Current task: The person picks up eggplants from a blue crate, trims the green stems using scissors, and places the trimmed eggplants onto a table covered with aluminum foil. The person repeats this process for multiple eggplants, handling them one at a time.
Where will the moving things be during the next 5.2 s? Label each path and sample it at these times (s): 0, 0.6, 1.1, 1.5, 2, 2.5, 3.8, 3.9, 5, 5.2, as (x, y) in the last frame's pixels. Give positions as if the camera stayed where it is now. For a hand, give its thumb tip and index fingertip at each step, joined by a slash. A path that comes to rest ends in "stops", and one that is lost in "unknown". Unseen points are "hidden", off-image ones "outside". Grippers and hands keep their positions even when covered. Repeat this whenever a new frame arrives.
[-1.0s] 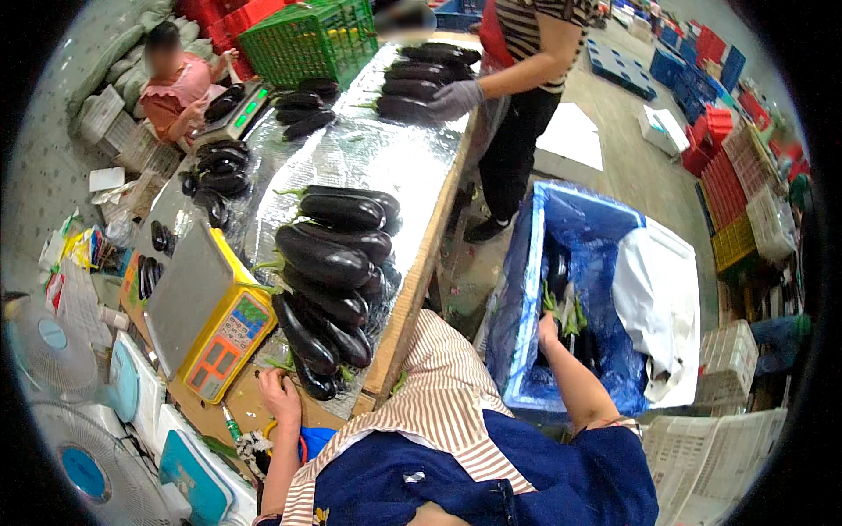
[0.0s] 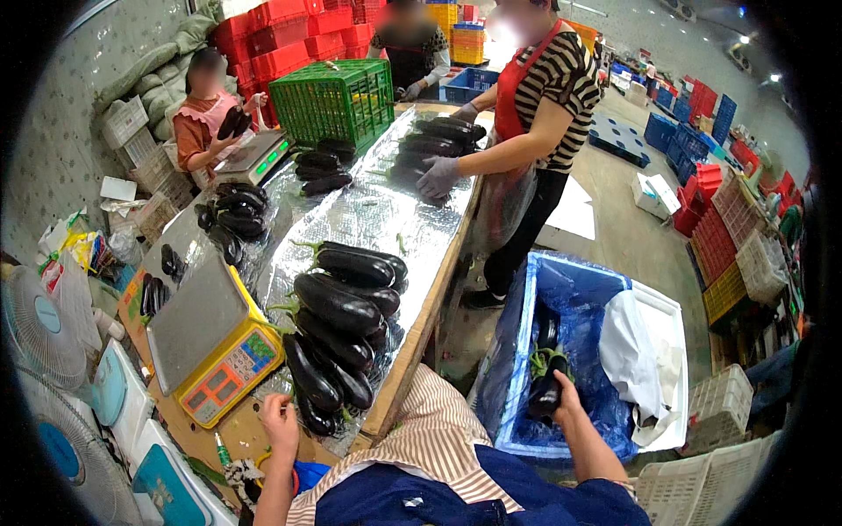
dark purple eggplant with short stem: (546, 391) (551, 370) (555, 350) (492, 358) (420, 355) (399, 357) (394, 358) (391, 358) (377, 363) (394, 332)
left hand: (290, 406)/(288, 402) (294, 410)/(293, 406) (297, 410)/(296, 407) (289, 412)/(289, 407) (349, 409)/(345, 393) (390, 408)/(365, 369) (402, 416)/(364, 372) (401, 415)/(361, 370) (377, 419)/(345, 376) (379, 416)/(350, 374)
right hand: (555, 371)/(546, 374) (568, 349)/(551, 353) (557, 358)/(556, 339) (523, 336)/(490, 336) (471, 325)/(420, 328) (417, 363)/(408, 340) (397, 371)/(400, 346) (397, 367)/(398, 345) (375, 389)/(382, 347) (392, 363)/(406, 308)

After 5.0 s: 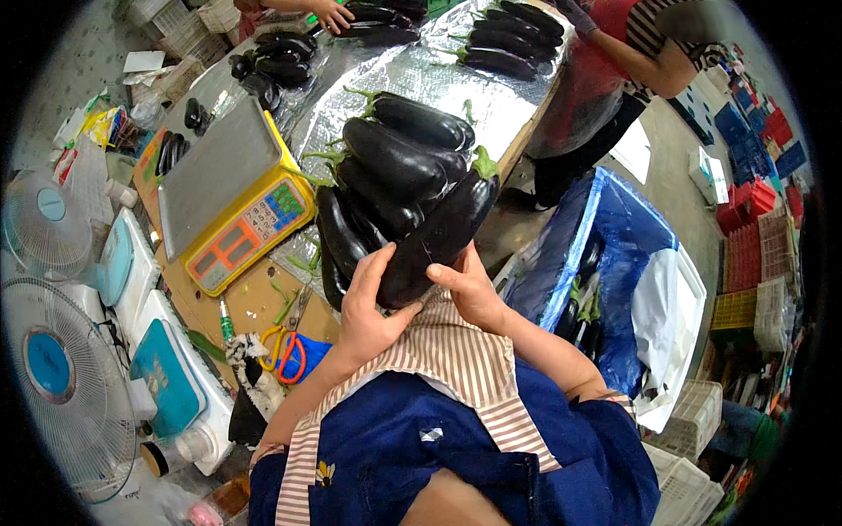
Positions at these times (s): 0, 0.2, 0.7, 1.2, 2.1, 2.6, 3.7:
dark purple eggplant with short stem: (439, 237) (469, 204) (467, 89) (441, 103) (437, 103) stops
large dark purple eggplant with long stem: (417, 124) (417, 124) (417, 124) (417, 124) (426, 95) (334, 191) (343, 215)
left hand: (417, 305)/(393, 246) (419, 302)/(399, 245) (371, 289)/(360, 260) (355, 281)/(351, 263) (355, 280)/(357, 269) (293, 192)/(316, 172) (306, 216)/(329, 188)
right hand: (429, 269)/(439, 219) (457, 241)/(480, 180) (472, 110)/(485, 83) (448, 105)/(454, 91) (468, 92)/(445, 109) (398, 187)/(355, 215) (401, 220)/(350, 259)

